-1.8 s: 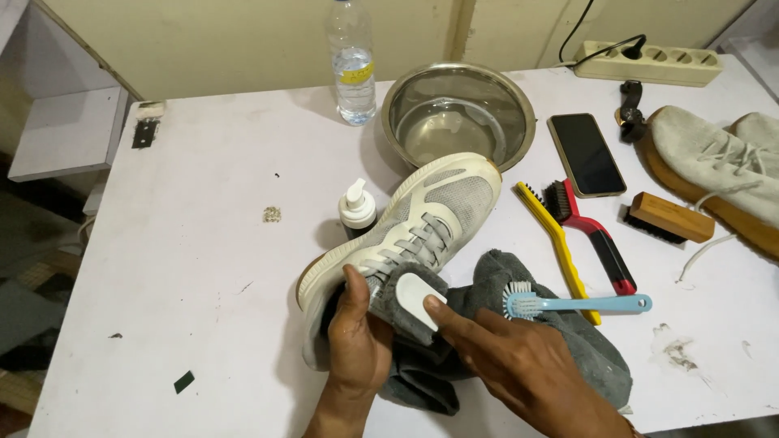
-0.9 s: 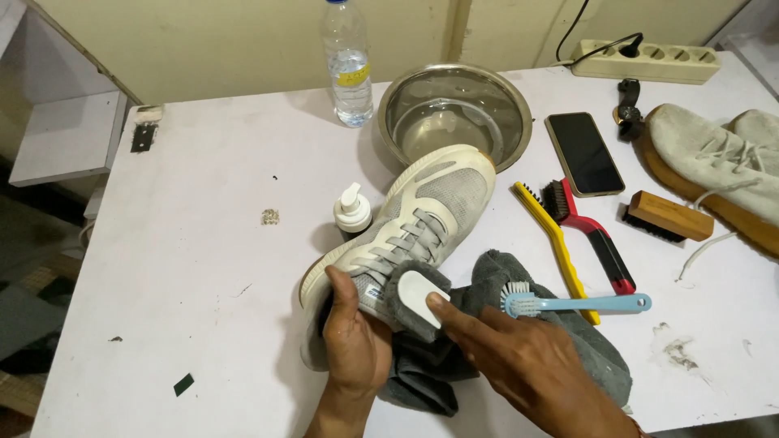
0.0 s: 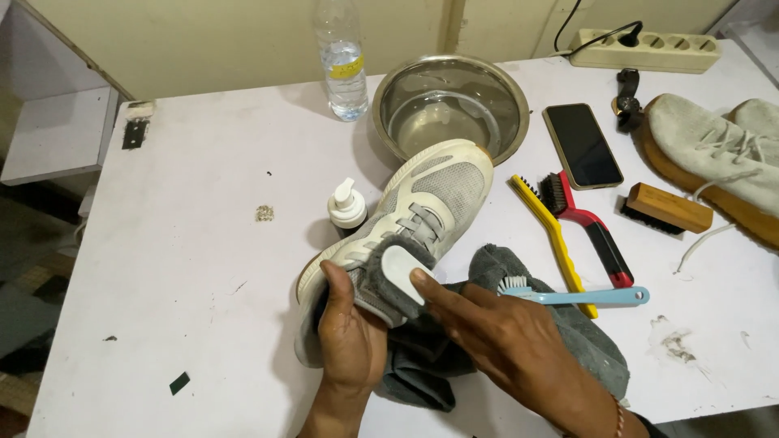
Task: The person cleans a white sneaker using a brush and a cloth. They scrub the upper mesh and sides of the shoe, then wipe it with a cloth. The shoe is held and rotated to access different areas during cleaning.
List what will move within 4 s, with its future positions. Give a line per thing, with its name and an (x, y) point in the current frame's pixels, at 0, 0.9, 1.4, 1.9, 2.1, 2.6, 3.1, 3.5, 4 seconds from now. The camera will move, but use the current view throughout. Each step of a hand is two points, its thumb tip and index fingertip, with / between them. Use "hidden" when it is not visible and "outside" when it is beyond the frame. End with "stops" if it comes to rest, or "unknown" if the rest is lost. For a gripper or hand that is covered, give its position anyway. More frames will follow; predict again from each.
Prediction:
white brush with grey bristles: (414, 280) (401, 260) (409, 261) (422, 263) (401, 251) (406, 252) (413, 242) (440, 260) (449, 263)
left hand: (324, 260)/(379, 221) (328, 261)/(380, 221) (339, 263)/(388, 224) (328, 258)/(378, 218) (325, 261)/(375, 224) (329, 264)/(376, 223) (344, 270)/(386, 236) (333, 264)/(383, 227) (333, 265)/(377, 229)
right hand: (446, 326)/(420, 275) (430, 305)/(410, 256) (437, 307)/(418, 259) (446, 307)/(428, 257) (432, 293)/(410, 247) (434, 294)/(415, 247) (436, 285)/(420, 239) (464, 302)/(447, 257) (473, 302)/(457, 257)

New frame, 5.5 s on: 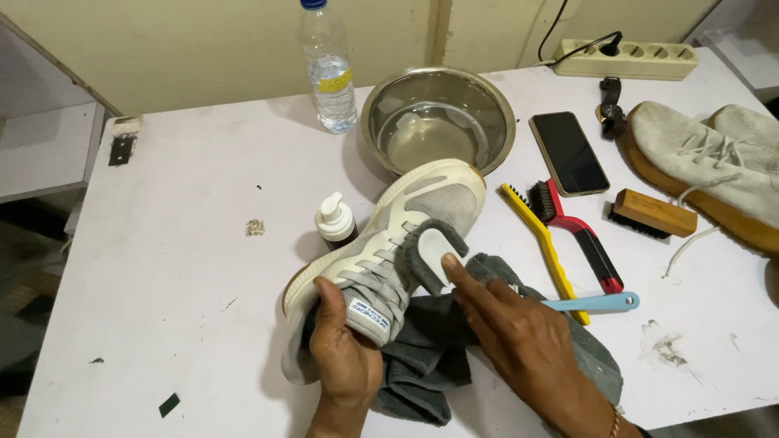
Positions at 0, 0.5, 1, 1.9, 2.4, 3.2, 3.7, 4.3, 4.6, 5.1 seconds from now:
white and grey mesh sneaker: (381, 253) (373, 249) (380, 252) (462, 268) (473, 269) (488, 309) stops
white brush with grey bristles: (446, 264) (443, 274) (431, 241) (440, 229) (438, 233) (448, 234) (447, 232) (443, 230) (451, 228) (456, 223)
left hand: (318, 280)/(366, 261) (303, 278)/(350, 243) (312, 272)/(353, 241) (364, 248)/(390, 223) (374, 249)/(403, 227) outside/(398, 398) outside outside outside outside
right hand: (469, 308)/(453, 261) (467, 317)/(448, 269) (449, 284)/(433, 236) (452, 260)/(446, 221) (440, 257)/(436, 205) (450, 258)/(446, 207) (447, 253)/(446, 203) (445, 250)/(437, 202) (471, 251)/(441, 200) (480, 246)/(445, 196)

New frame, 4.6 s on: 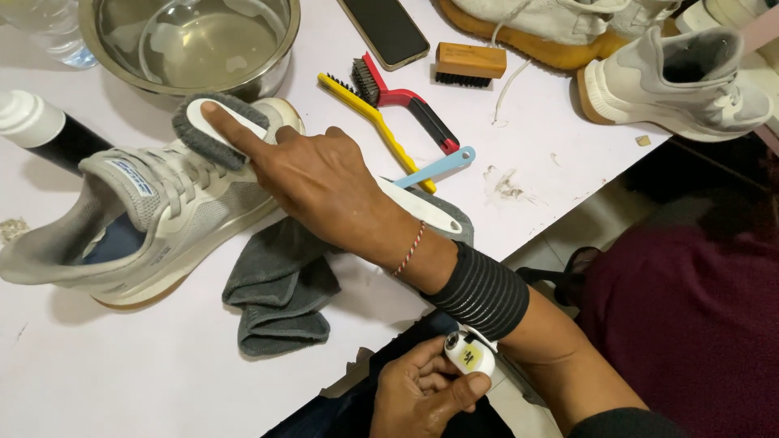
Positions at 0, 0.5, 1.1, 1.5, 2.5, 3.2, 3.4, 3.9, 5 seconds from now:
white and grey mesh sneaker: (158, 207) (158, 207) (158, 207) (158, 207) (147, 175) (163, 164) (169, 168) (112, 203) (76, 211)
white brush with grey bristles: (246, 139) (242, 129) (236, 126) (243, 119) (290, 128) (285, 129) (294, 133) (277, 154) (254, 227)
left hand: (483, 380)/(465, 341) (492, 380)/(480, 340) (487, 379)/(474, 339) (475, 379)/(447, 319) (109, 255)/(125, 218) (94, 70)/(131, 134) (120, 113)/(167, 141) (111, 211)/(200, 165) (109, 270)/(208, 193)
right hand: (286, 158)/(212, 105) (290, 149)/(203, 96) (268, 149)/(199, 92) (263, 145)/(208, 82) (310, 152)/(257, 89) (278, 126)/(251, 105) (286, 129)/(262, 109) (271, 194)/(236, 103) (202, 274)/(158, 194)

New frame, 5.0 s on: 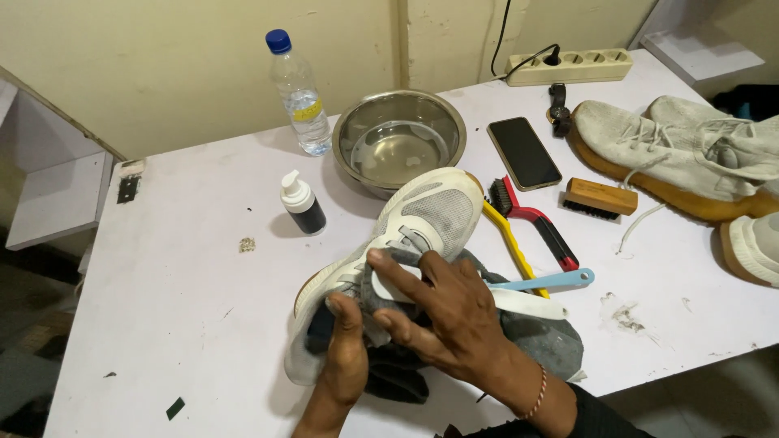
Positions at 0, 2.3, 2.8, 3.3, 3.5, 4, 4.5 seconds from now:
white and grey mesh sneaker: (380, 258) hidden hidden hidden (363, 251) (359, 247) (372, 237)
right hand: (382, 311)/(376, 253) (388, 321)/(386, 259) (370, 320)/(369, 257) (369, 322)/(367, 258) (394, 315)/(395, 255) (388, 315)/(390, 251) (374, 307)/(374, 244)

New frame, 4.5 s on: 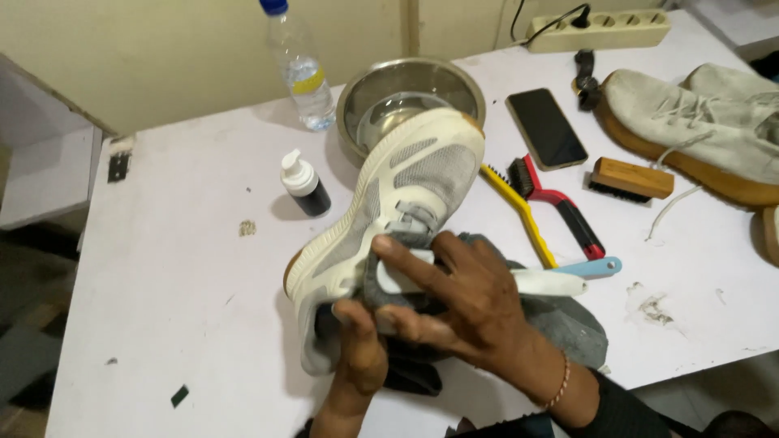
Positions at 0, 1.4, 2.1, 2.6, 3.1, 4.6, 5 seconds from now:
white and grey mesh sneaker: (382, 225) (367, 268) (364, 258) (364, 255) (366, 255) (389, 247) (367, 242)
white brush with grey bristles: (432, 275) (441, 303) (408, 315) (405, 313) (402, 312) (406, 313) (439, 288)
left hand: (344, 300)/(369, 246) (345, 321)/(365, 277) (377, 333)/(388, 301) (381, 336)/(389, 306) (376, 337)/(392, 325) (302, 335)/(367, 296) (310, 316)/(355, 260)
right hand: (387, 307)/(387, 238) (405, 316)/(406, 258) (365, 345)/(360, 279) (362, 344)/(357, 277) (358, 347)/(352, 281) (362, 359)/(354, 288) (390, 315)/(394, 255)

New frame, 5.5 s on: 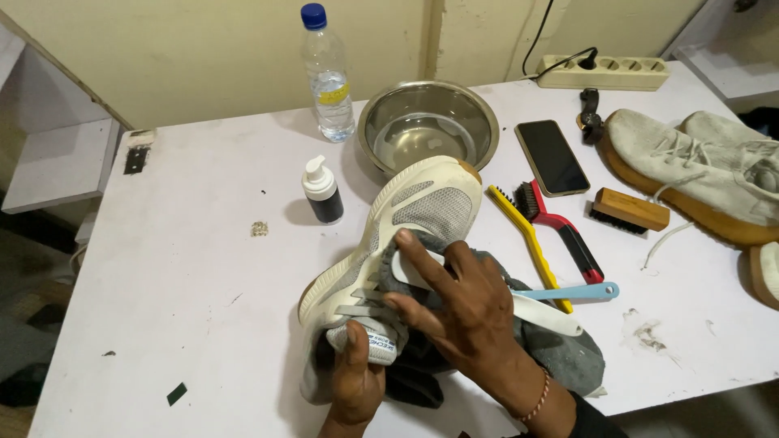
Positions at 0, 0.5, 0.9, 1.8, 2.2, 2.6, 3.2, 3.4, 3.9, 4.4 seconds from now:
white and grey mesh sneaker: (385, 260) (375, 261) (373, 261) (353, 260) (357, 257) (363, 257) (387, 250) (372, 252) (371, 241) (367, 238)
white brush with grey bristles: (443, 277) (439, 275) (440, 272) (431, 279) (438, 280) (441, 280) (420, 288) (439, 296) (426, 295) (419, 290)
left hand: (346, 321)/(360, 282) (336, 320)/(351, 279) (336, 315)/(352, 275) (315, 309)/(339, 264) (312, 308)/(342, 266) (323, 303)/(350, 261) (324, 300)/(375, 263) (309, 302)/(359, 259) (292, 289)/(343, 239) (294, 288)/(351, 241)
right hand: (391, 294)/(406, 238) (384, 290)/(398, 233) (386, 285)/(399, 229) (378, 292)/(388, 236) (387, 299)/(395, 242) (391, 296)/(397, 241) (373, 315)/(379, 254) (388, 321)/(393, 264) (380, 321)/(385, 262) (374, 313)/(379, 253)

